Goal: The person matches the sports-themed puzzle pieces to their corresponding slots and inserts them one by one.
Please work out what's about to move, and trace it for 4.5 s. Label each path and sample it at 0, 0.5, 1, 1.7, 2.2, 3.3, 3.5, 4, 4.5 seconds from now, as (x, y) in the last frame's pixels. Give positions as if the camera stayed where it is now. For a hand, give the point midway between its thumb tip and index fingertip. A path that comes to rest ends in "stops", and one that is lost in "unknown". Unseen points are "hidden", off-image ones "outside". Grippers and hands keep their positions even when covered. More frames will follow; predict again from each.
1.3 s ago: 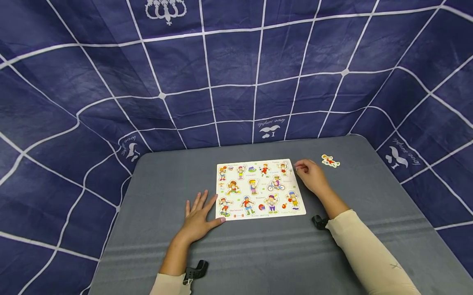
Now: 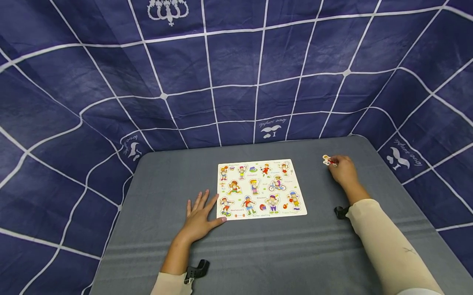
wooden puzzle piece of a child in red sportswear: (330, 161) (330, 162) (329, 164) (326, 165) (323, 165) (312, 161) (308, 161) (299, 162) (289, 162)
right hand: (333, 163) (332, 162) (332, 165) (330, 166) (325, 165) (315, 161) (311, 162) (301, 162) (290, 161)

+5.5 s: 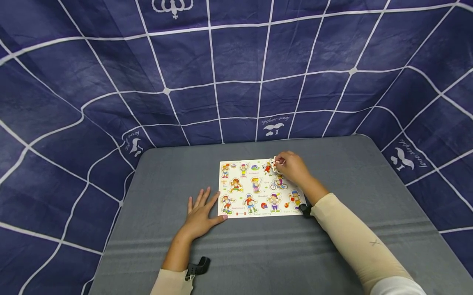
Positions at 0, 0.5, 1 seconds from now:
wooden puzzle piece of a child in red sportswear: (276, 164) (270, 167) (267, 169)
right hand: (275, 164) (270, 166) (267, 168)

